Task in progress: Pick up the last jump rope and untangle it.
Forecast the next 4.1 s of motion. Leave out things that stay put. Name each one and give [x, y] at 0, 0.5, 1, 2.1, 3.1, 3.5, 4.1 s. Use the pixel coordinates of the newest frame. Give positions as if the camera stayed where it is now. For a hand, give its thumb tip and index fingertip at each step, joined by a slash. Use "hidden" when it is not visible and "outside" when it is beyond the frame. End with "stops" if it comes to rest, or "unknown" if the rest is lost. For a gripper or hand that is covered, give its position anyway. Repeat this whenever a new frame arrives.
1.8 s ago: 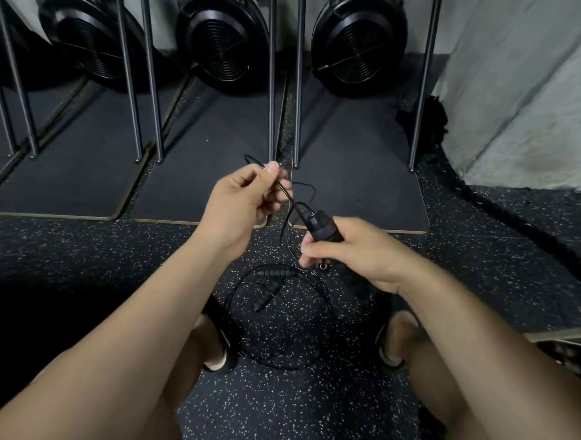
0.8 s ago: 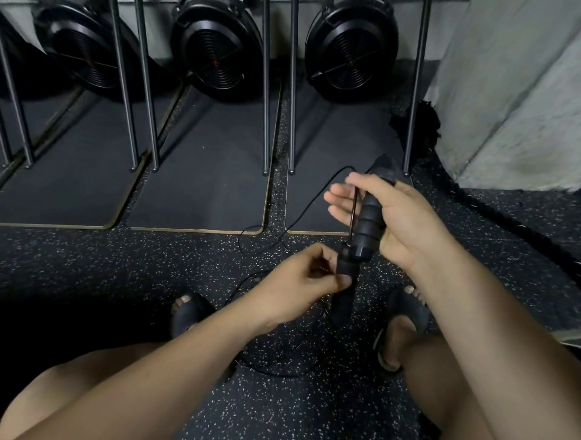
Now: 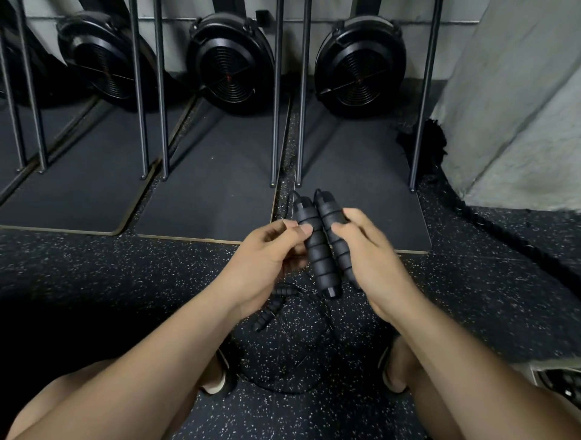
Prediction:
black jump rope with foam handles: [325, 243] [320, 245] [341, 211] [361, 213] [346, 237] [329, 302] [355, 201]
left hand: [310, 229]/[306, 231] [266, 183]/[282, 190] [320, 235]/[330, 267] [327, 257]/[321, 279] [336, 274]/[326, 291] [327, 263]/[307, 264] [338, 267]/[339, 287]
right hand: [336, 221]/[325, 218] [316, 281]/[312, 252] [328, 247]/[326, 200] [355, 251]/[368, 212] [355, 278]/[358, 245] [369, 342]/[332, 298] [358, 249]/[367, 209]

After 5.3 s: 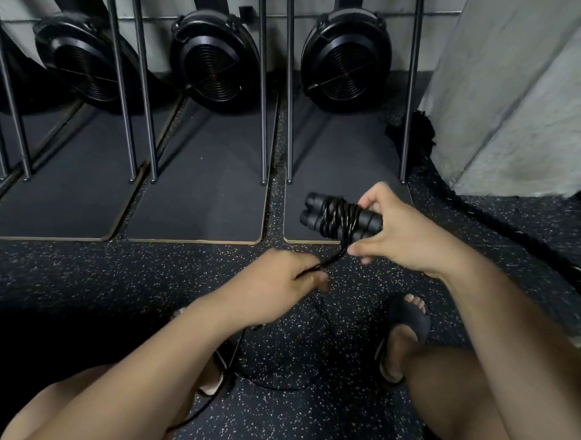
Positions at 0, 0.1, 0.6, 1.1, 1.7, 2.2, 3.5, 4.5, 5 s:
black jump rope with foam handles: [340, 220] [337, 245] [307, 267] [345, 194] [290, 302] [305, 197] [315, 204] [478, 283] outside
left hand: [323, 274]/[320, 289] [320, 266]/[316, 278] [292, 235]/[279, 246] [326, 265]/[323, 280] [303, 256]/[294, 256] [301, 229]/[308, 249] [279, 227]/[288, 227] [434, 256]/[449, 280] [566, 395]/[551, 400]
right hand: [352, 253]/[362, 214] [356, 273]/[355, 234] [345, 310]/[333, 257] [347, 224]/[368, 196] [320, 320]/[291, 269] [317, 234]/[326, 208] [302, 240]/[311, 202] [450, 284]/[447, 278] outside/[576, 411]

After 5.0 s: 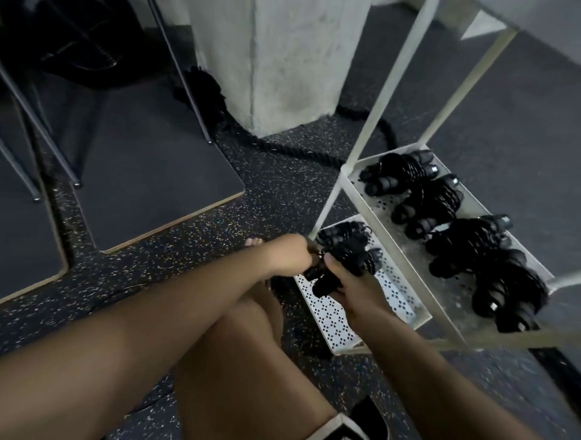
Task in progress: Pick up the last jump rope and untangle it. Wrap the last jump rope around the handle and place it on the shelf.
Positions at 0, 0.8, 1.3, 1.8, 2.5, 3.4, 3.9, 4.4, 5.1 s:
black jump rope with foam handles: [334, 270] [376, 279] [376, 280] [373, 282] hidden hidden hidden hidden hidden
black jump rope with foam handles: [116, 328] [116, 328] [116, 328] [113, 322] [108, 315] [80, 275] [100, 225] [138, 241] [91, 228]
left hand: [315, 257]/[314, 266] [353, 255]/[355, 241] [338, 267]/[347, 248] [215, 242]/[218, 240] [110, 324]/[98, 327] [90, 291]/[79, 270] [74, 312]/[83, 307] [113, 307]/[109, 294] [73, 259]/[79, 245]
right hand: [324, 258]/[326, 264] [366, 279]/[377, 302] [376, 273]/[380, 294] [256, 235]/[260, 228] [150, 295]/[152, 291] [95, 278]/[100, 263] [102, 242]/[113, 235] [129, 251]/[134, 244] [89, 242]/[94, 242]

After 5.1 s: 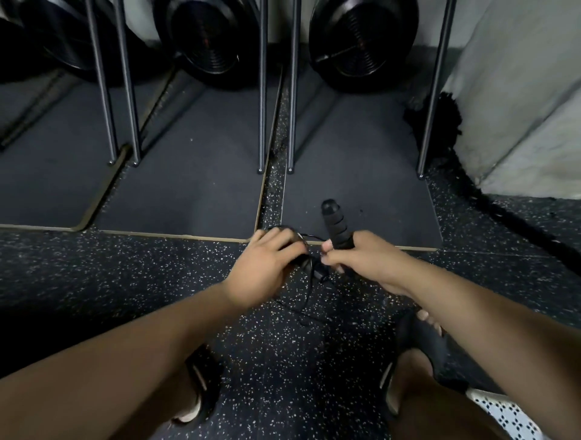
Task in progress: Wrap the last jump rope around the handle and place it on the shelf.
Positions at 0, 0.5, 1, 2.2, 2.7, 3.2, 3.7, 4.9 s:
black jump rope with foam handles: [327, 245] [342, 275] hidden [276, 233] hidden [233, 316] hidden hidden
left hand: [290, 261]/[303, 251] [223, 226]/[241, 207] [246, 200]/[263, 221] [270, 205]/[277, 193] [333, 266]/[312, 209] [236, 311]/[261, 258] [141, 199]/[219, 185] [316, 267]/[278, 314]
right hand: [321, 260]/[321, 259] [323, 276]/[315, 264] [334, 314]/[309, 309] [281, 218]/[264, 205] [262, 195]/[292, 162] [240, 323]/[276, 217] [309, 298]/[299, 271] [340, 269]/[333, 177]

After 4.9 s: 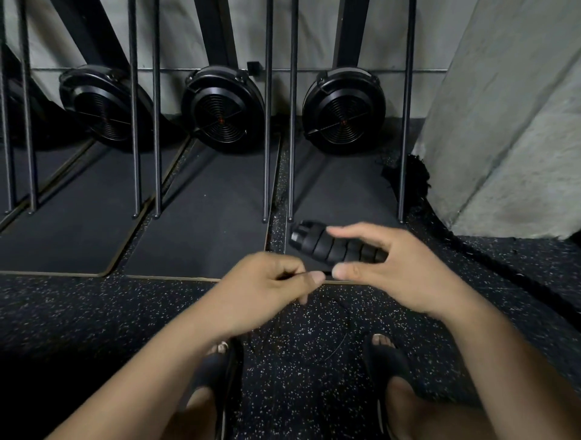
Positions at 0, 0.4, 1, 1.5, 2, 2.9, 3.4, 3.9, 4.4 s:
black jump rope with foam handles: [336, 247] [303, 316] [330, 268] [313, 247] [324, 286] [324, 225] [295, 303] [320, 226] [303, 290]
left hand: [323, 274]/[305, 302] [300, 272]/[280, 283] [320, 270]/[302, 297] [298, 252]/[306, 288] [318, 308]/[300, 307] [325, 267]/[332, 289] [301, 259]/[285, 271] [325, 269]/[331, 292] [308, 272]/[296, 280]
right hand: [334, 275]/[328, 232] [321, 350]/[298, 299] [322, 298]/[332, 267] [322, 286]/[332, 258] [323, 325]/[335, 281] [334, 233]/[350, 236] [316, 270]/[332, 290] [354, 209]/[362, 239] [316, 264]/[340, 282]

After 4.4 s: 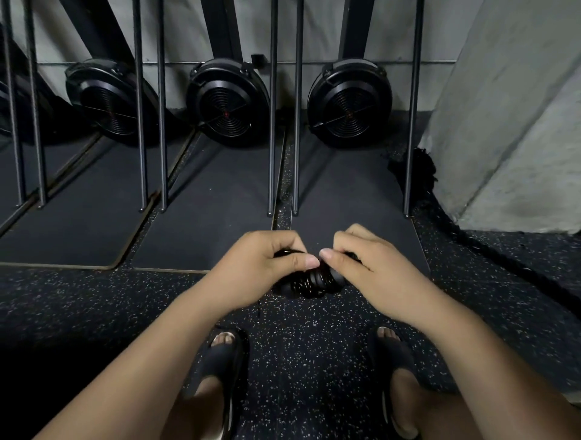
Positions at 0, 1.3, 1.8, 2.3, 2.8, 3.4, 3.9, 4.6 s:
black jump rope with foam handles: [310, 279] [303, 303] [323, 208] [312, 237] [349, 219] [360, 217] [356, 219] [328, 214]
left hand: [316, 262]/[303, 270] [300, 260]/[292, 262] [324, 235]/[332, 258] [309, 262]/[313, 275] [321, 259]/[325, 271] [313, 248]/[314, 259] [310, 238]/[314, 250] [295, 231]/[301, 237]
right hand: [324, 253]/[348, 271] [315, 271]/[342, 287] [365, 199]/[352, 226] [313, 269]/[330, 211] [327, 240]/[337, 214] [332, 242]/[343, 222] [328, 244]/[352, 217] [305, 247]/[347, 220]

